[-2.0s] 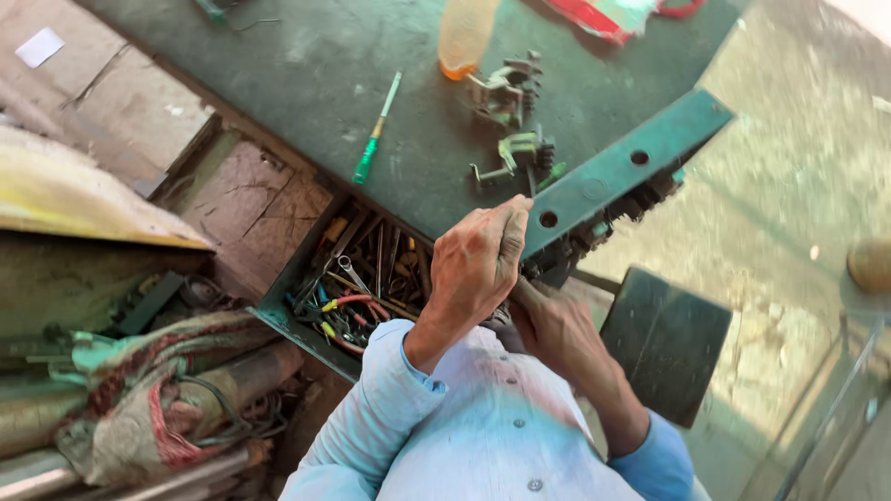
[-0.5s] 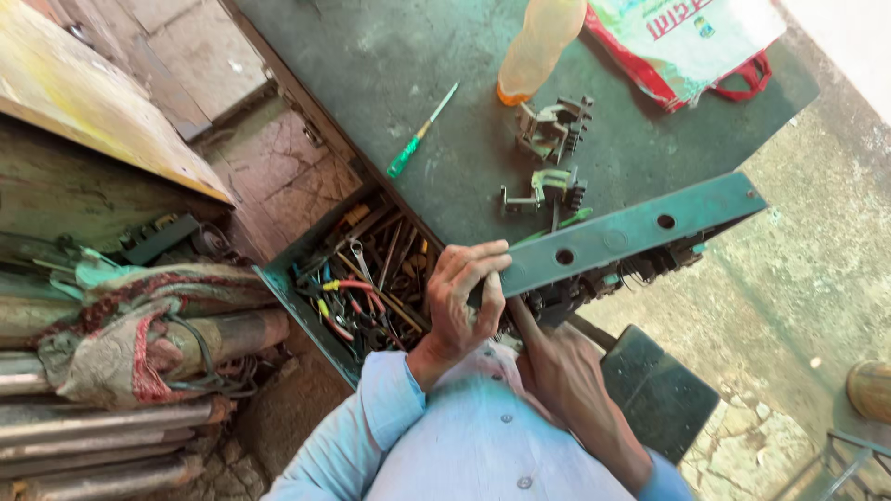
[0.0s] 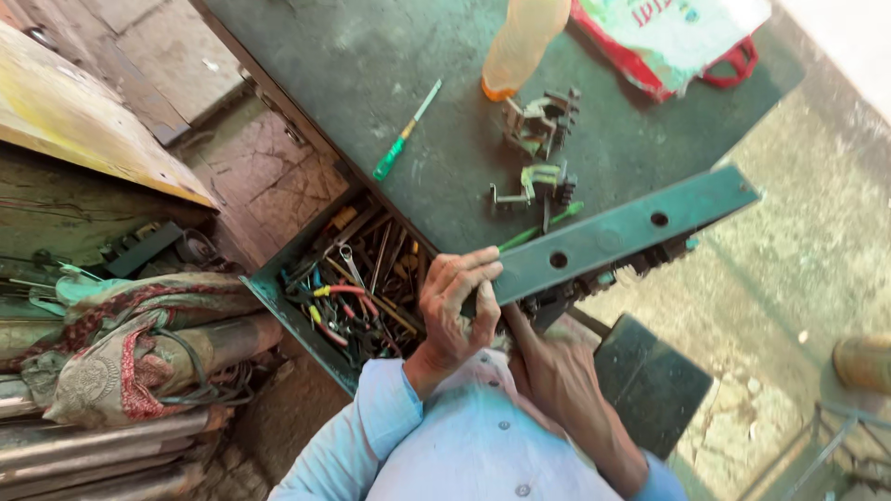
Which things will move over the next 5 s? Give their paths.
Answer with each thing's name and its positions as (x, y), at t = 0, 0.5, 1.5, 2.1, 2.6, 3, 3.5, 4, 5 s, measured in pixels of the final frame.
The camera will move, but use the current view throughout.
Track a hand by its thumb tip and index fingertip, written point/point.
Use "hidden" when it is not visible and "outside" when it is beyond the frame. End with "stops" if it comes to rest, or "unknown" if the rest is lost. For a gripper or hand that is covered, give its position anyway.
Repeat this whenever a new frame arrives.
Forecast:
grey-green metal electrical panel box: (613, 248) (610, 251) (606, 250) (613, 251) (622, 261) (620, 263) (616, 258) (622, 261) (618, 266)

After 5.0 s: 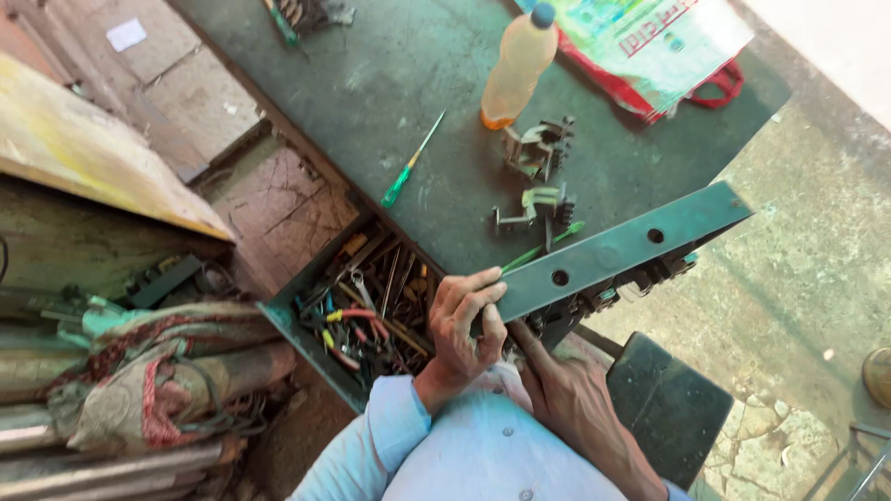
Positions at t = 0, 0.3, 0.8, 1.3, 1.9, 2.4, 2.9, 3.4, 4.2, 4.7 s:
left hand: (493, 299)/(500, 283) (490, 293)/(498, 280) (489, 297)/(498, 281) (489, 302)/(498, 286) (493, 320)/(501, 307) (492, 316)/(499, 301) (489, 308)/(500, 291) (484, 305)/(492, 290) (482, 283)/(491, 269) (484, 285)/(490, 271)
right hand: (519, 351)/(517, 303) (517, 353)/(515, 306) (515, 354)/(515, 307) (517, 354)/(515, 314) (523, 364)/(519, 320) (520, 369)/(516, 317) (513, 366)/(514, 316) (506, 362)/(511, 313) (520, 350)/(520, 303) (579, 376)/(578, 329)

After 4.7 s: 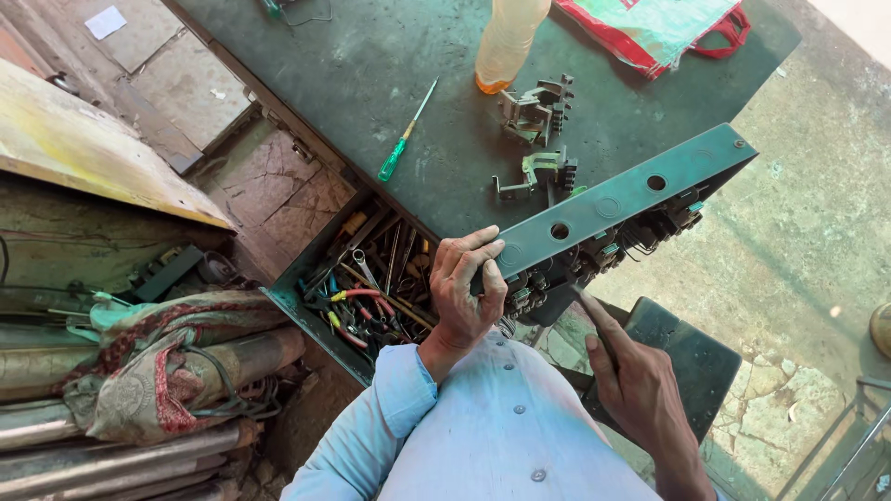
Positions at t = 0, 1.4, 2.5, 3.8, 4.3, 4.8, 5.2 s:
right hand: (589, 349)/(587, 302) (525, 321)/(518, 272) (518, 313)/(510, 265) (524, 323)/(517, 273) (522, 319)/(519, 273) (526, 322)/(516, 272) (576, 353)/(562, 303)

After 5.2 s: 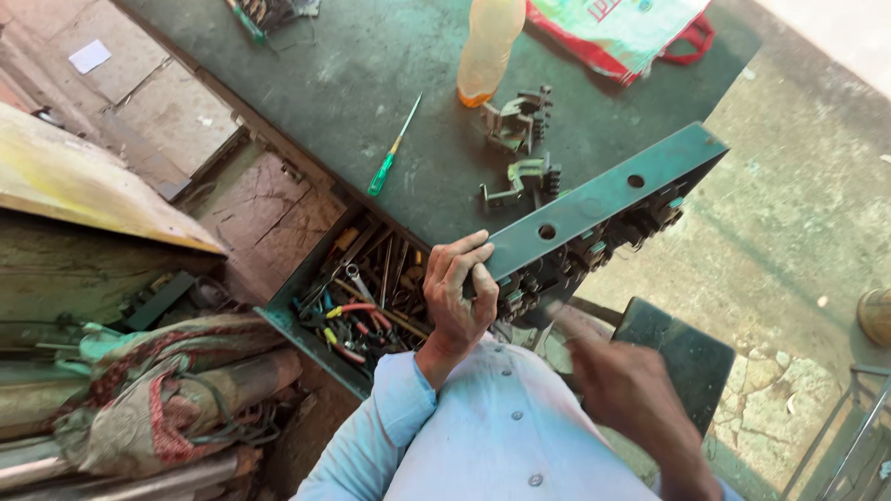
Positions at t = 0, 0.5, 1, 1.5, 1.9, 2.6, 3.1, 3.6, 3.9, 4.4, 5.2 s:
right hand: (570, 353)/(553, 305) (521, 322)/(509, 278) (515, 311)/(509, 281) (513, 305)/(505, 271) (515, 298)/(509, 281) (525, 290)/(514, 277) (539, 288)/(515, 269) (529, 294)/(513, 278) (533, 299)/(518, 288) (529, 292)/(514, 276) (529, 290)/(510, 272)

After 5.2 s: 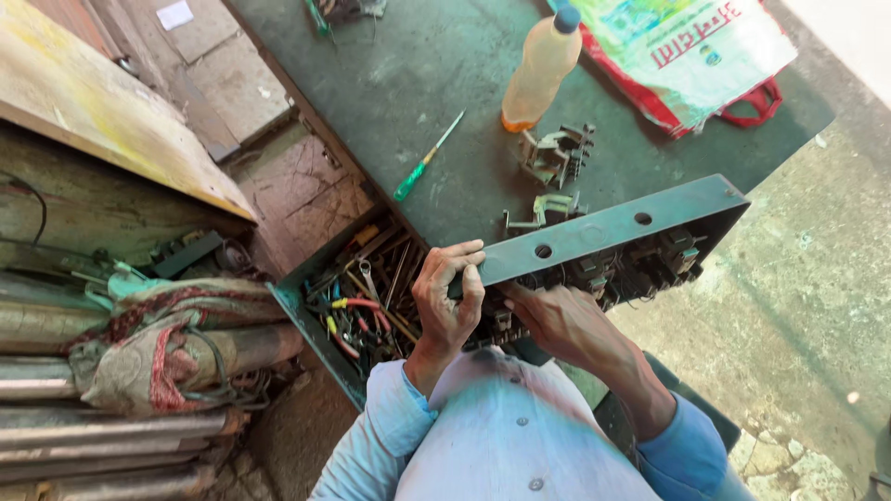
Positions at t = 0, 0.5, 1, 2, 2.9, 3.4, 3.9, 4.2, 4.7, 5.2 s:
grey-green metal electrical panel box: (599, 253) (592, 251) (591, 255) (596, 255) (600, 262) (604, 270) (601, 264) stops
right hand: (516, 313)/(503, 291) (524, 312)/(497, 283) (526, 314)/(487, 276) (529, 321)/(494, 286) (531, 321)/(494, 285) (533, 322)/(497, 282) (531, 319)/(497, 285) (532, 319)/(498, 285) (529, 319)/(496, 282) (533, 314)/(498, 278)

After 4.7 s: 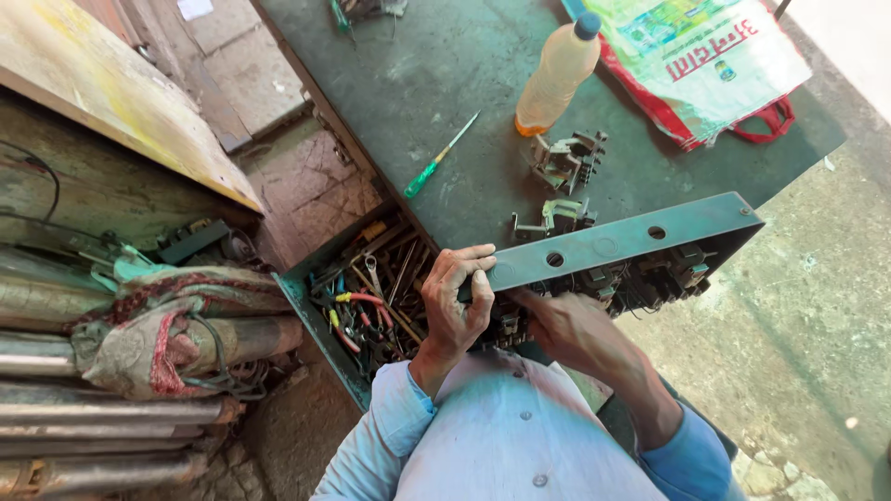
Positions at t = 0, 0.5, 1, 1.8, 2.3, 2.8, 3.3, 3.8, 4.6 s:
right hand: (532, 320)/(501, 282) (536, 316)/(503, 278) (535, 319)/(501, 283) (539, 319)/(506, 276) (534, 319)/(503, 280) (530, 317)/(500, 285) (558, 334)/(526, 283) (536, 324)/(505, 290) (533, 322)/(506, 287)

